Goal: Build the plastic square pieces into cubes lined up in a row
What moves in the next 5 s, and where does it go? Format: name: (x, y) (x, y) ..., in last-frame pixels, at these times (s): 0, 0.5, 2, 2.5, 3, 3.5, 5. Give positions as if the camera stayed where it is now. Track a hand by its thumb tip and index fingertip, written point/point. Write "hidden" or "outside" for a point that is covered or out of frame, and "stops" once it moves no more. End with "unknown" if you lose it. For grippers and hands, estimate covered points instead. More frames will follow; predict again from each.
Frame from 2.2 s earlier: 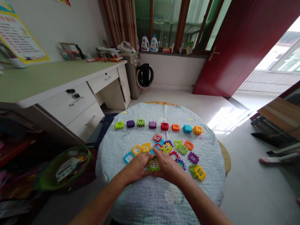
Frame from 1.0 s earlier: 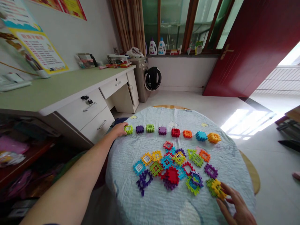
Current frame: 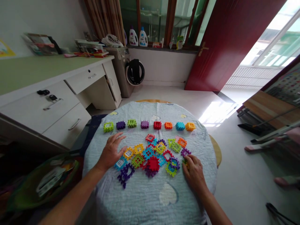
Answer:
green square pieces: (187, 165) (187, 164) (180, 156) (174, 145) (174, 145) (161, 138) (132, 122)
green lattice square piece: (137, 161) (137, 160) (135, 158) (133, 157) stops
left hand: (126, 145)/(126, 137) (137, 166)/(135, 155) (136, 164)/(132, 154) (134, 162)/(130, 153) (133, 162)/(130, 153) (132, 160)/(129, 154) (132, 160)/(130, 155)
right hand: (184, 163)/(184, 158) (187, 169)/(186, 159) (181, 162)/(179, 151) (176, 149)/(175, 141) (175, 149)/(174, 141) (161, 142)/(158, 133) (133, 127)/(132, 115)

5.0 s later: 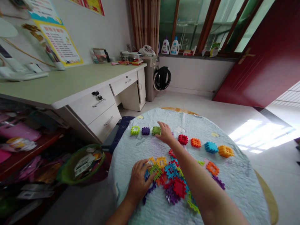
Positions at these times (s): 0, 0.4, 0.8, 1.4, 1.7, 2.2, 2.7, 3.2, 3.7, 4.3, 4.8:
yellow square piece with white window: (185, 168) (185, 168) (185, 168) (185, 168) (185, 168) (186, 169) (193, 172) (192, 169) stops
green lattice square piece: (155, 172) (156, 172) (156, 170) (150, 169) (146, 170) hidden hidden hidden hidden (148, 167) (148, 167)
left hand: (154, 173)/(152, 167) (157, 178)/(153, 165) (155, 175)/(152, 164) (147, 172)/(149, 164) (140, 172)/(146, 168) (161, 188)/(164, 174) (168, 179)/(167, 169) (158, 192)/(158, 167) (159, 176)/(158, 164) (163, 180)/(166, 173) (162, 181)/(165, 174)
right hand: (157, 136)/(158, 123) (187, 167)/(186, 159) (190, 171)/(189, 162) (191, 171)/(189, 162) (191, 171)/(189, 162) (191, 175)/(187, 165) (196, 185)/(191, 181) (187, 204)/(188, 171) (188, 183)/(190, 171) (201, 180)/(196, 176) (209, 189)/(205, 184)

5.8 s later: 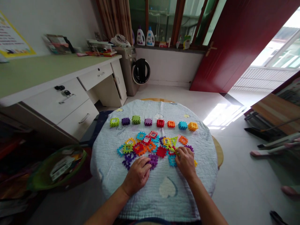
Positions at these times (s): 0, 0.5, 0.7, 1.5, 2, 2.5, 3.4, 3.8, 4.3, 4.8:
lime green square piece with arched opening: hidden hidden hidden (163, 163) (164, 163) (164, 166) (164, 168) (164, 169) (164, 167) (164, 166)
lime green triangle piece: (174, 141) (174, 141) (174, 141) (174, 141) (174, 140) (175, 140) (175, 135) (175, 138) (176, 142) (176, 146)
left hand: (148, 169)/(152, 167) (147, 167)/(151, 164) (145, 164)/(149, 162) (148, 169)/(151, 162) (157, 171)/(161, 160) (163, 173)/(167, 160) (162, 176)/(166, 165) (161, 175)/(166, 165) (162, 174)/(165, 163) (163, 174)/(164, 162)
right hand: (178, 155)/(174, 152) (181, 158)/(176, 149) (181, 156)/(177, 151) (164, 158)/(162, 155) (169, 148)/(168, 144) (175, 143)/(175, 144) (179, 137)/(175, 136) (180, 144)/(175, 145) (176, 151)/(174, 143) (176, 149)/(175, 143)

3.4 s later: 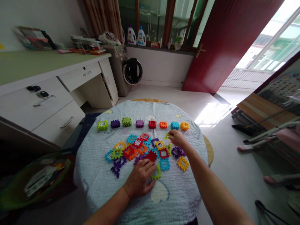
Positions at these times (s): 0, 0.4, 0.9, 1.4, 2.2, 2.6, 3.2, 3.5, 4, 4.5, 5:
lime green triangle piece: (167, 136) (167, 139) (168, 143) (168, 147) (168, 146) (167, 145) (169, 151) stops
left hand: (153, 180)/(158, 168) (153, 179)/(157, 167) (154, 178)/(157, 166) (155, 178)/(156, 165) stops
right hand: (171, 138)/(167, 137) (171, 145)/(167, 146) (169, 152)/(166, 144) (168, 151)/(167, 144) (168, 150)/(170, 145) (167, 146)/(169, 142) (167, 151)/(171, 149) (167, 152)/(170, 151) (167, 151)/(170, 147) (170, 157)/(166, 143) (172, 156)/(166, 146)

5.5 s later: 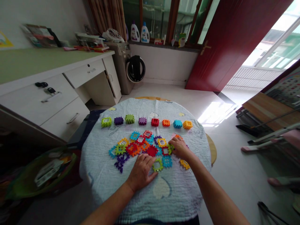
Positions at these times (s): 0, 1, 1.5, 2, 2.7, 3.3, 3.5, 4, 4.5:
lime green square piece with arched opening: (157, 164) (159, 165) (159, 165) (159, 165) (111, 124) (106, 120) stops
left hand: (157, 173)/(157, 160) (159, 172)/(158, 159) (158, 171)/(157, 162) (157, 171)/(156, 164) (112, 129)/(109, 126) (106, 121)/(101, 121) (108, 121)/(102, 121) (110, 121)/(101, 120) (112, 120)/(101, 121)
right hand: (174, 150)/(168, 145) (174, 157)/(173, 151) (174, 156)/(171, 154) (174, 156)/(171, 154) (173, 155)/(171, 153) (172, 147)/(170, 147) (170, 144)/(168, 143) stops

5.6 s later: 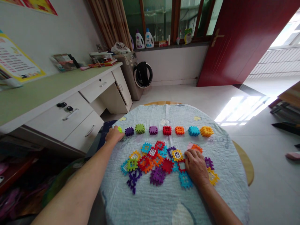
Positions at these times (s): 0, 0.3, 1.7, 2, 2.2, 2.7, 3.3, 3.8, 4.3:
yellow lattice square piece: (213, 177) (213, 177) (213, 177) (209, 177) (210, 174) (188, 163) (186, 165) stops
yellow square piece with white window: (178, 155) (178, 155) (178, 155) (178, 155) (178, 155) (178, 155) (176, 152) (184, 145) (190, 146)
left hand: (123, 134)/(118, 128) (122, 135)/(117, 130) (134, 161)/(134, 155) stops
right hand: (187, 158)/(184, 156) (187, 157)/(184, 156) (200, 153)/(195, 149) (209, 171)/(209, 164) (209, 176)/(210, 170) (194, 168)/(189, 163) (179, 153)/(177, 150) (187, 147)/(184, 143) (188, 153)/(186, 143)

